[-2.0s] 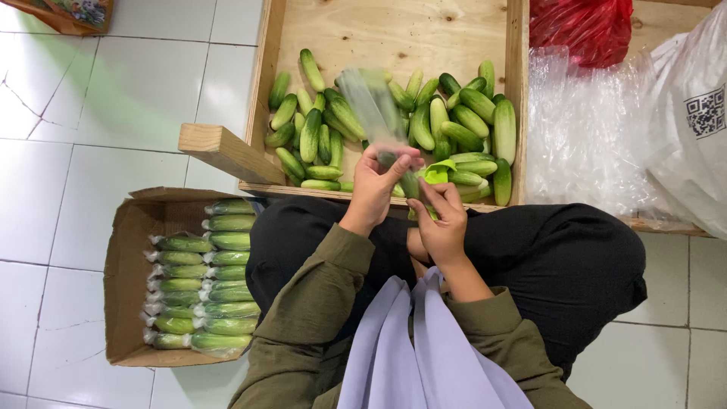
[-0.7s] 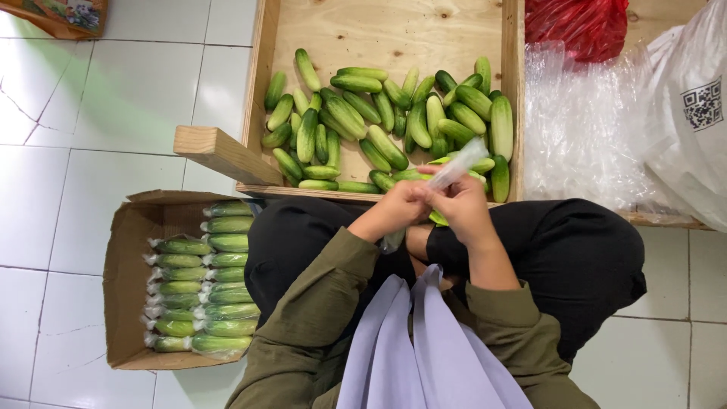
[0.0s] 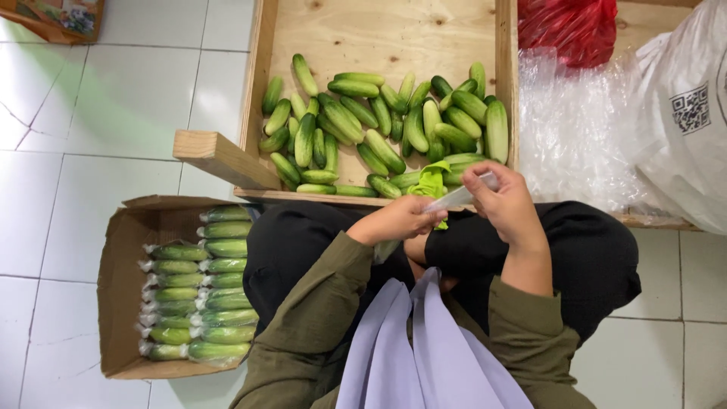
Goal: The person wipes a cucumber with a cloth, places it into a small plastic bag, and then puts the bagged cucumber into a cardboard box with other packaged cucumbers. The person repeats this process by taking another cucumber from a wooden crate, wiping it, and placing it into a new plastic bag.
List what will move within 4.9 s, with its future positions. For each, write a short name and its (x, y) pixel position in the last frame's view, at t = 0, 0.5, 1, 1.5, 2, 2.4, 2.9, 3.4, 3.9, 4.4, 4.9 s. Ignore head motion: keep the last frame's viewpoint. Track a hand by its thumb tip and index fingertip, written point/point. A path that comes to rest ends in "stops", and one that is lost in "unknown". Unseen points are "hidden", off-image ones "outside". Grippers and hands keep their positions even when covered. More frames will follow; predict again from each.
cucumber in a clear plastic bag: (398, 233) (414, 209) (423, 211) (439, 177) (417, 191) (411, 196) (413, 204) (437, 221) (433, 220) (439, 220) (403, 217)
left hand: (446, 213)/(437, 225) (439, 214)/(441, 203) (430, 195)/(430, 185) (405, 157)/(400, 155) (410, 162)/(406, 163) (413, 167)/(411, 167) (416, 174)/(414, 173) (432, 194)/(422, 184) (428, 185)/(420, 183) (428, 187)/(423, 182) (416, 171)/(411, 169)
right hand: (464, 173)/(462, 175) (489, 193)/(489, 188) (480, 176)/(489, 166) (391, 186)/(396, 180) (404, 188)/(404, 189) (419, 181)/(413, 182) (416, 180)/(417, 181) (433, 174)/(436, 172) (436, 174)/(435, 160) (430, 177)/(426, 170) (421, 176)/(421, 175)

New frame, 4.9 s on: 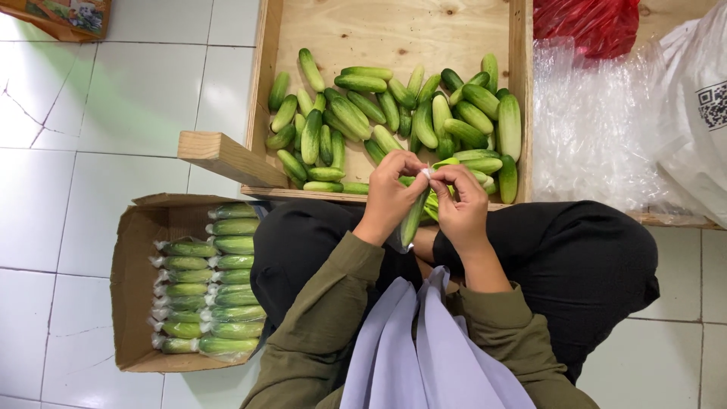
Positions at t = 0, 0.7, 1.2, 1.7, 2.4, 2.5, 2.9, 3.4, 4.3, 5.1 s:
cucumber in a clear plastic bag: (412, 218) (419, 205) (425, 200) (425, 201) (434, 199) (435, 201) (362, 202) (199, 270) (182, 238) (192, 244)
left hand: (426, 170)/(421, 169) (439, 183)/(438, 176) (443, 182)/(436, 194) (444, 184)/(440, 195) (450, 187)/(445, 202) (437, 178)/(438, 203) (359, 164)/(374, 168) (161, 280)/(174, 276) (207, 253)/(198, 248) (214, 251)/(192, 249)
right hand: (431, 176)/(431, 175) (440, 183)/(441, 174) (443, 181)/(446, 177) (445, 182)/(447, 179) (471, 170)/(473, 170) (471, 169)/(474, 166) (377, 217)/(385, 172) (226, 281)/(214, 252) (198, 239)/(189, 230) (155, 261)/(153, 236)

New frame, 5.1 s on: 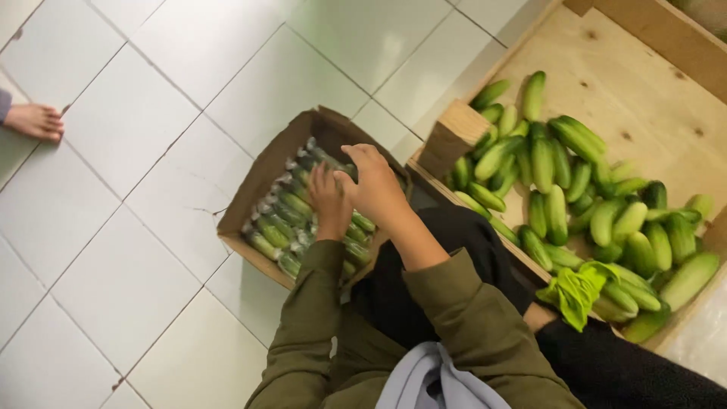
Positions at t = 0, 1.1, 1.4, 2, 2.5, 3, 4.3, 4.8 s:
lime green cloth: (577, 291) (565, 275) (562, 274) (650, 297) (639, 301) (642, 312) (606, 310) (618, 311)
green cucumber: (535, 248) (529, 251) (533, 254) (592, 252) (618, 293) (626, 316) (617, 302) (606, 317)
left hand: (350, 186)/(336, 172) (526, 233)/(529, 233) (531, 243)/(546, 249) (593, 234)/(594, 242) (615, 264)/(623, 269) (638, 305)/(652, 303) (623, 286)/(631, 288) (639, 303)/(644, 302)
right hand: (338, 173)/(344, 149) (564, 291)/(572, 278) (561, 286)/(572, 275) (678, 322)/(693, 320) (627, 315)/(651, 302) (676, 325)/(699, 308) (638, 314)/(677, 300) (664, 317)/(669, 301)

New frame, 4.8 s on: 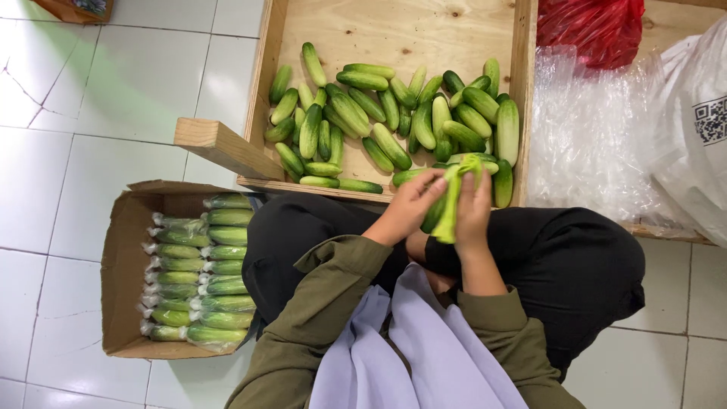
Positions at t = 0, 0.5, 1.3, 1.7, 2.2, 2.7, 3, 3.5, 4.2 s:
lime green cloth: (454, 193) (413, 203) (459, 197) (411, 199) (456, 203) (441, 203) (411, 202) (425, 203) (445, 200)
green cucumber: (441, 204) (415, 171) (444, 207) (409, 168) (438, 216) (432, 187) (407, 173) (421, 177) (437, 201)
left hand: (444, 179)/(453, 175) (400, 156)/(412, 149) (450, 188)/(453, 176) (391, 152)/(392, 136) (453, 191)/(452, 193) (428, 167)/(432, 165) (390, 155)/(396, 143) (413, 161)/(423, 149) (435, 177)/(446, 168)
right hand: (471, 177)/(475, 161) (416, 201)/(438, 164) (480, 178)/(461, 171) (409, 199)/(437, 166) (462, 180)/(460, 170) (438, 178)/(446, 168) (413, 198)/(434, 170) (435, 195)/(446, 167) (462, 178)/(444, 174)

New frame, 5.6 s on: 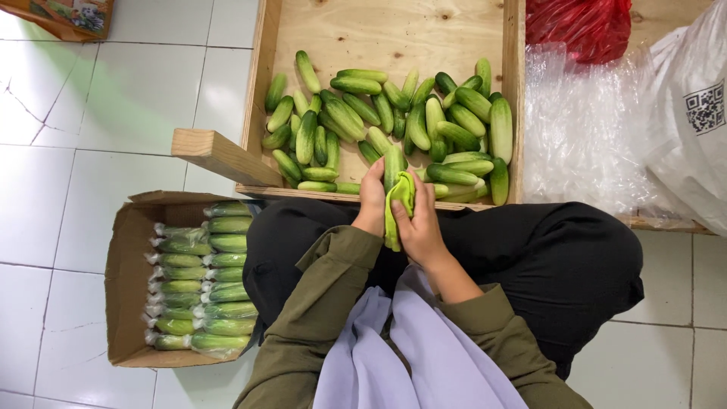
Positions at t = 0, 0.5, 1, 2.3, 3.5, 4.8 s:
lime green cloth: (398, 204) (435, 196) (447, 195) (432, 194) (425, 173) (434, 186)
green cucumber: (395, 175) (424, 203) (439, 208) (425, 197) (439, 197) (528, 212)
left hand: (384, 160)/(392, 154) (429, 174)/(436, 172) (445, 191)/(449, 173) (425, 174)/(433, 165) (432, 180)/(430, 176) (586, 184)/(590, 162)
right hand: (394, 202)/(413, 168) (441, 183)/(456, 164) (460, 175)/(450, 170) (430, 179)/(443, 163) (428, 199)/(441, 180) (527, 208)/(524, 190)

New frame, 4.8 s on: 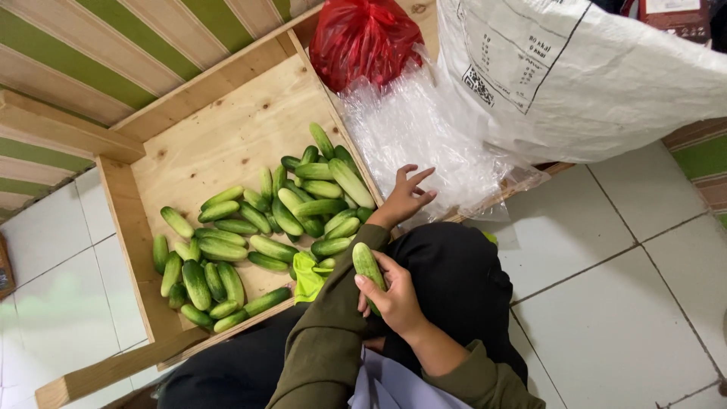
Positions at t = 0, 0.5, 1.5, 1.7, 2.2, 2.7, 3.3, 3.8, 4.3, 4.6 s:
green cucumber: (369, 274) (373, 276) (338, 277) (316, 288) (296, 293) (241, 351) (239, 351) (239, 344) (227, 374) (260, 398)
small clear plastic bag: hidden (428, 191) (308, 292) (282, 319) (252, 312) (257, 321) (255, 364) (258, 372) (247, 398) (254, 387)
left hand: (436, 192)/(432, 168) (423, 180)/(415, 175) (301, 319)/(293, 292) (270, 307)/(275, 299) (236, 315)/(239, 308) (245, 322)/(243, 318) (288, 338)/(260, 301) (271, 343)/(261, 321) (251, 367)/(240, 361) (280, 363)/(274, 341)
right hand: (361, 276)/(361, 252) (361, 281)/(360, 258) (310, 294)/(331, 270) (289, 307)/(307, 277) (269, 293)/(282, 271) (243, 365)/(235, 338) (243, 359)/(220, 341) (235, 376)/(214, 320) (230, 376)/(216, 362) (211, 381)/(210, 382)

